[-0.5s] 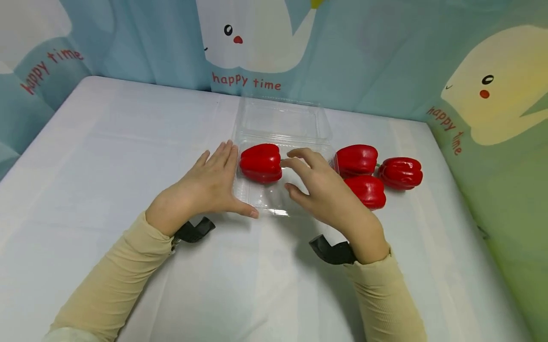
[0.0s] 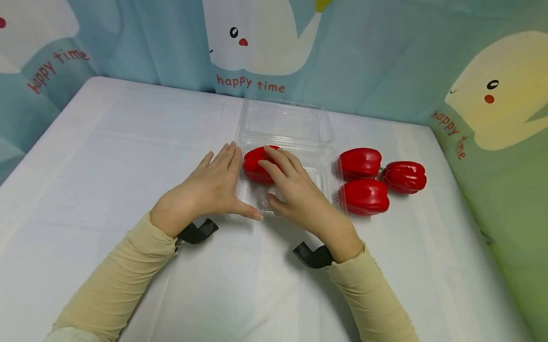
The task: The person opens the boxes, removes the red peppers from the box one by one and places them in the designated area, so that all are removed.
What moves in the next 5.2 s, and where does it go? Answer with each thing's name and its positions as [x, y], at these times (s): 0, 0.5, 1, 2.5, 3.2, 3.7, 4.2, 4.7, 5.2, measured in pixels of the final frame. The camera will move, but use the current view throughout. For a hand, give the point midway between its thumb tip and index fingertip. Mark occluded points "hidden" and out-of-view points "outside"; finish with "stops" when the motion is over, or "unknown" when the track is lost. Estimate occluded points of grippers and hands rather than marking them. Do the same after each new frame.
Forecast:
red bell pepper: [261, 164] [269, 172] [274, 181] [337, 163] [371, 163] [402, 168] [412, 182] [409, 196] [410, 204]
right hand: [276, 178] [278, 177] [278, 181] [341, 158] [373, 157] [404, 161] [418, 175] [411, 191] [412, 200]

